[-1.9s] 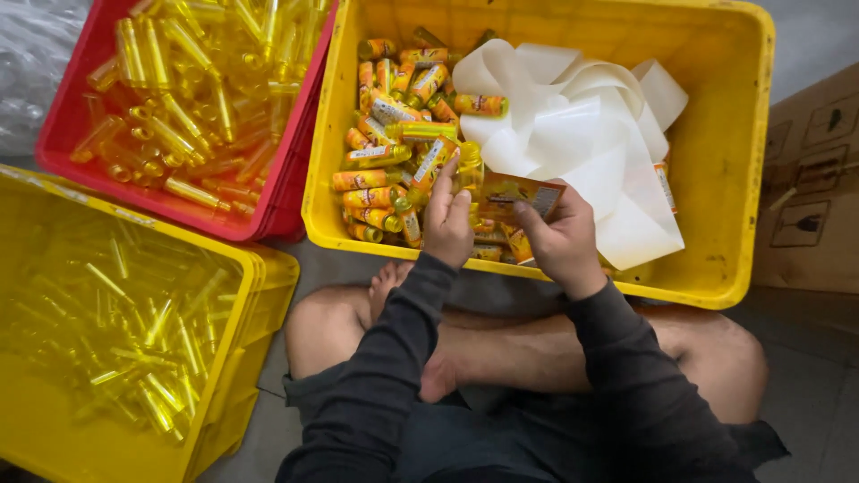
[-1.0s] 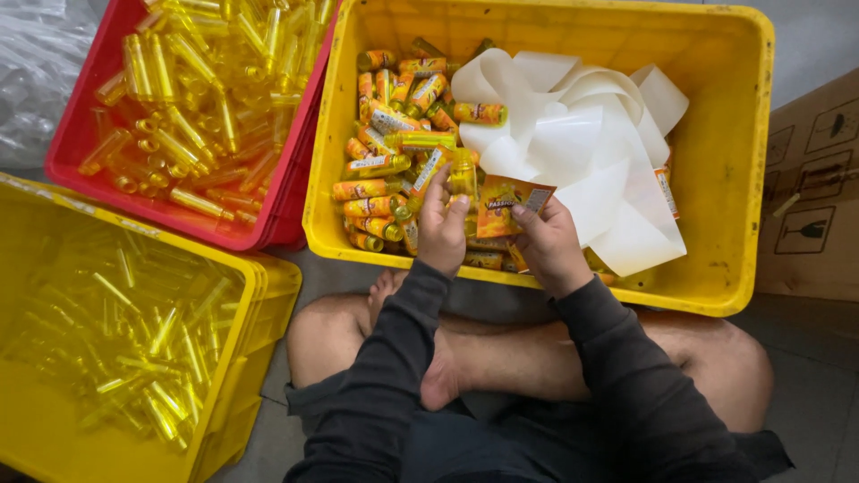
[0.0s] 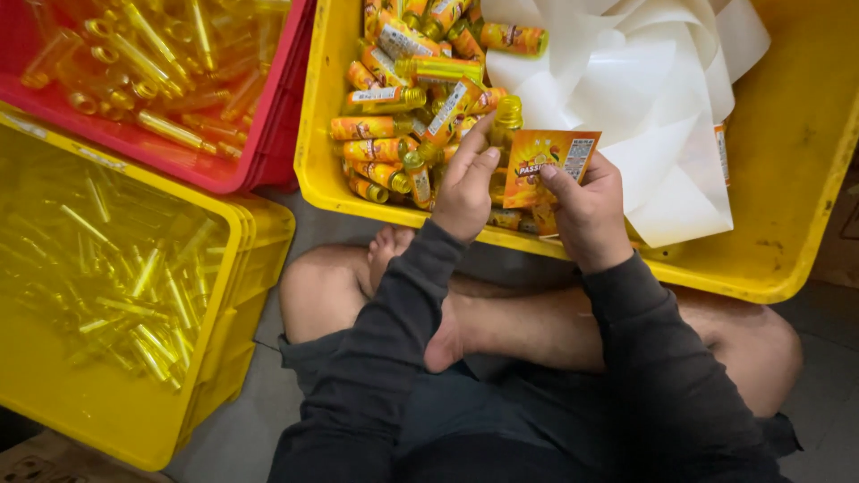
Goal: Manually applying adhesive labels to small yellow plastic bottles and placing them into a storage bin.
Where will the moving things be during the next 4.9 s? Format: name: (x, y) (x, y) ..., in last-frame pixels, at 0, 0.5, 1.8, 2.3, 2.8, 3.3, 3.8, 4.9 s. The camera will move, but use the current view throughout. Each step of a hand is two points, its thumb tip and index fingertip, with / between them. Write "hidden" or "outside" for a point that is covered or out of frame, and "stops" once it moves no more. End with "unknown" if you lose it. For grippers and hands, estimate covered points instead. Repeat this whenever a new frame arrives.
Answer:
small yellow plastic bottle: (503, 131) (505, 126) (506, 128) (507, 128) (506, 137) (507, 138) (510, 144) (497, 151)
orange adhesive label: (549, 166) (540, 168) (533, 162) (532, 162) (531, 161) (527, 152) (532, 153) (521, 161)
left hand: (496, 146)/(499, 106) (490, 144)/(495, 105) (503, 160)/(507, 114) (504, 160)/(510, 115) (502, 160)/(507, 116) (526, 184)/(512, 119) (528, 187)/(523, 127) (496, 153)/(506, 117)
right hand: (549, 172)/(549, 155) (539, 173)/(539, 158) (531, 172)/(531, 156) (530, 172)/(530, 158) (539, 163)/(536, 155) (544, 148)/(538, 154) (550, 145)/(541, 151) (538, 145)/(535, 160)

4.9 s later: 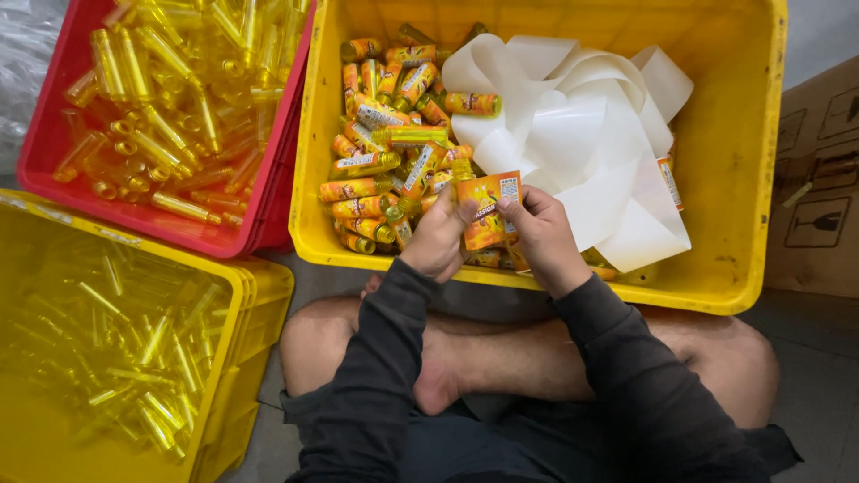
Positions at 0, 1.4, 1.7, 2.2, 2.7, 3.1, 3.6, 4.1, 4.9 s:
small yellow plastic bottle: (470, 201) (495, 193) (499, 189) (493, 188) (485, 190) (483, 194) (464, 204) (485, 187) (457, 187)
orange adhesive label: (490, 208) (504, 195) (506, 190) (500, 186) (495, 190) (489, 197) (471, 207) (490, 187) (459, 187)
left hand: (468, 203)/(475, 171) (497, 239)/(488, 185) (503, 232)/(497, 184) (503, 228)/(493, 182) (493, 211)/(484, 187) (485, 209)/(478, 182) (473, 208)/(460, 198) (472, 196)/(459, 174) (445, 260)/(436, 246)
right hand: (502, 194)/(501, 207) (514, 189)/(508, 199) (518, 188)/(513, 199) (514, 191)/(517, 200) (499, 197)/(503, 199) (485, 207)/(497, 196) (493, 206)/(493, 198) (513, 202)/(513, 193) (481, 247)/(477, 245)

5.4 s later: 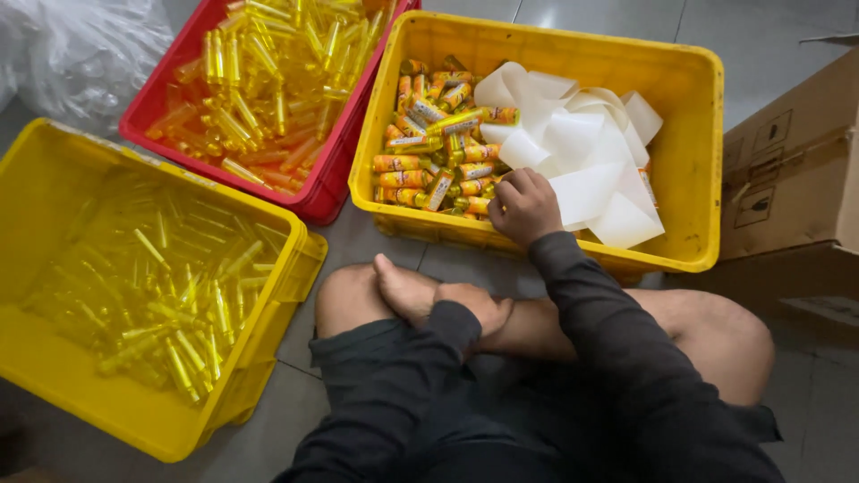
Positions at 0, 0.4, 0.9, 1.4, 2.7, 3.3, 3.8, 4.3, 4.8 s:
long white backing strip with orange labels: (578, 150) (578, 150) (578, 150) (578, 150) (571, 134) (568, 143) (572, 139) (569, 139) (571, 130)
left hand: (508, 301)/(478, 309) (507, 322)/(475, 327) (439, 345)/(412, 342) (502, 256)/(498, 235) (533, 155)/(535, 143) (517, 139)/(519, 163) (526, 149)/(523, 162) (531, 157)/(529, 148) (526, 165)/(529, 153)
right hand: (502, 191)/(502, 194) (494, 202)/(496, 202) (474, 200)/(478, 200) (535, 172)/(549, 154) (555, 139)/(552, 142) (539, 137)/(558, 108) (551, 137)/(593, 94) (551, 134)/(591, 93) (530, 138)/(535, 117)

